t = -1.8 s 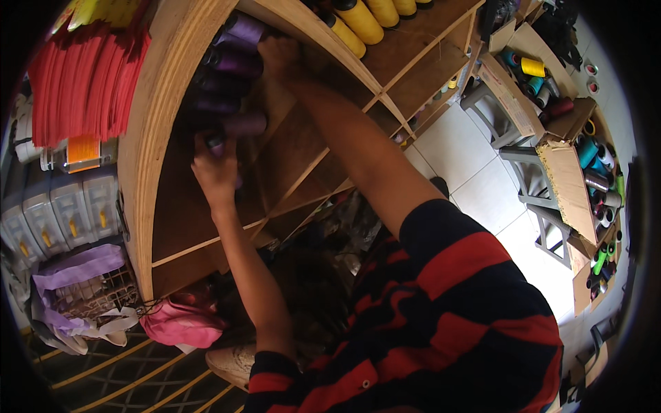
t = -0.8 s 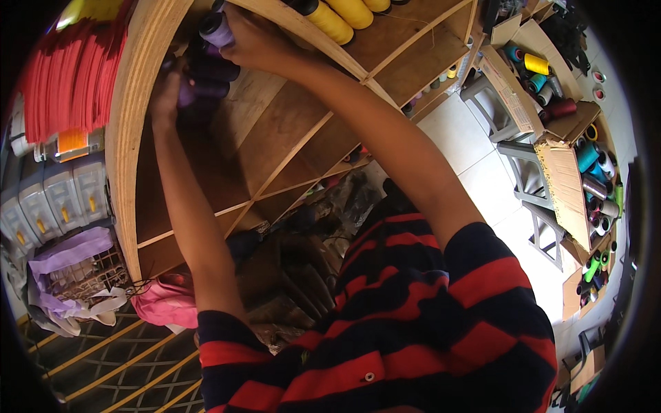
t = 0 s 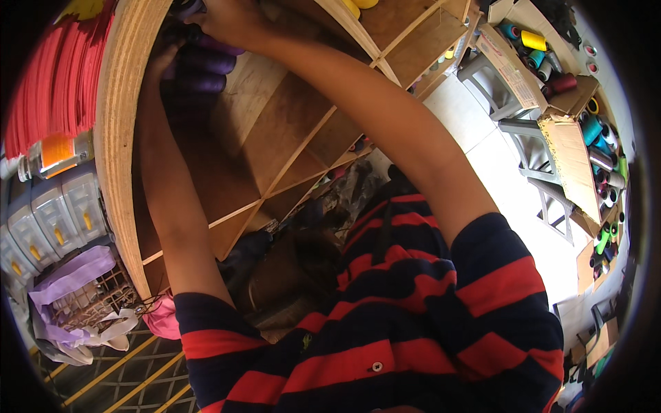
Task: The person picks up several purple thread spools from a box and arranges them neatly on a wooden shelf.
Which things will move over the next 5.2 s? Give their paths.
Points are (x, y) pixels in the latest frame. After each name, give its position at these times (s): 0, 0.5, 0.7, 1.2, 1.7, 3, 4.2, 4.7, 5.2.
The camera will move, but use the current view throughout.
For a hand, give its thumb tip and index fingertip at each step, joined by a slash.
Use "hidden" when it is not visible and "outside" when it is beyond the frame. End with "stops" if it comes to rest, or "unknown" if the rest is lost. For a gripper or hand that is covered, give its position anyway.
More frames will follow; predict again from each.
thick mauve thread spool: hidden hidden hidden hidden hidden (527, 199) (451, 203) stops
slim light purple thread spool: hidden hidden hidden (195, 87) (260, 138) (513, 178) (423, 179) stops
lavender thread spool: (189, 7) (221, 7) (212, 16) (220, 13) (226, 12) hidden hidden hidden hidden
left hand: (182, 32)/(181, 19) (189, 32)/(180, 14) (172, 52)/(170, 30) (196, 56)/(182, 52) (264, 105)/(251, 101) (516, 138)/(516, 139) (180, 101)/(161, 82) (190, 100)/(166, 78) (205, 78)/(172, 57)
right hand: (199, 9)/outside (220, 21)/outside (224, 32)/outside (240, 26)/(232, 13) (249, 21)/(247, 10) (533, 209)/(510, 176) (456, 210)/(432, 190) (459, 214)/(437, 190) (457, 211)/(437, 188)

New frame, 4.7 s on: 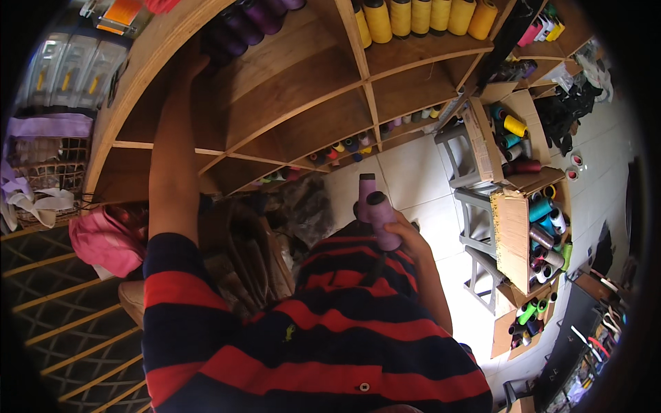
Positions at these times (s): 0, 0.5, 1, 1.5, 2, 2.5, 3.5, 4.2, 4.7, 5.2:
thick mauve thread spool: (383, 221) (383, 221) (388, 222) (396, 222) (410, 225) (408, 225) (429, 231) (516, 261) (525, 228) (515, 164)
slim light purple thread spool: (366, 194) (366, 194) (374, 195) (385, 195) (400, 200) (399, 201) (425, 207) (522, 242) (516, 203) (491, 152)
left hand: (206, 53)/(200, 24) (229, 40)/(217, 9) (243, 29)/(229, 1) (259, 15)/outside (258, 11)/outside (276, 33)/(279, 20) (286, 55)/(293, 31) (441, 186)/(443, 173) (528, 195)/(522, 201) (497, 140)/(492, 150)
right hand: (385, 226)/(372, 205) (385, 225)/(373, 206) (389, 227)/(378, 207) (398, 226)/(387, 207) (410, 228)/(401, 211) (406, 228)/(398, 211) (432, 232)/(420, 221) (520, 263)/(511, 247) (530, 227)/(520, 215) (517, 164)/(510, 169)

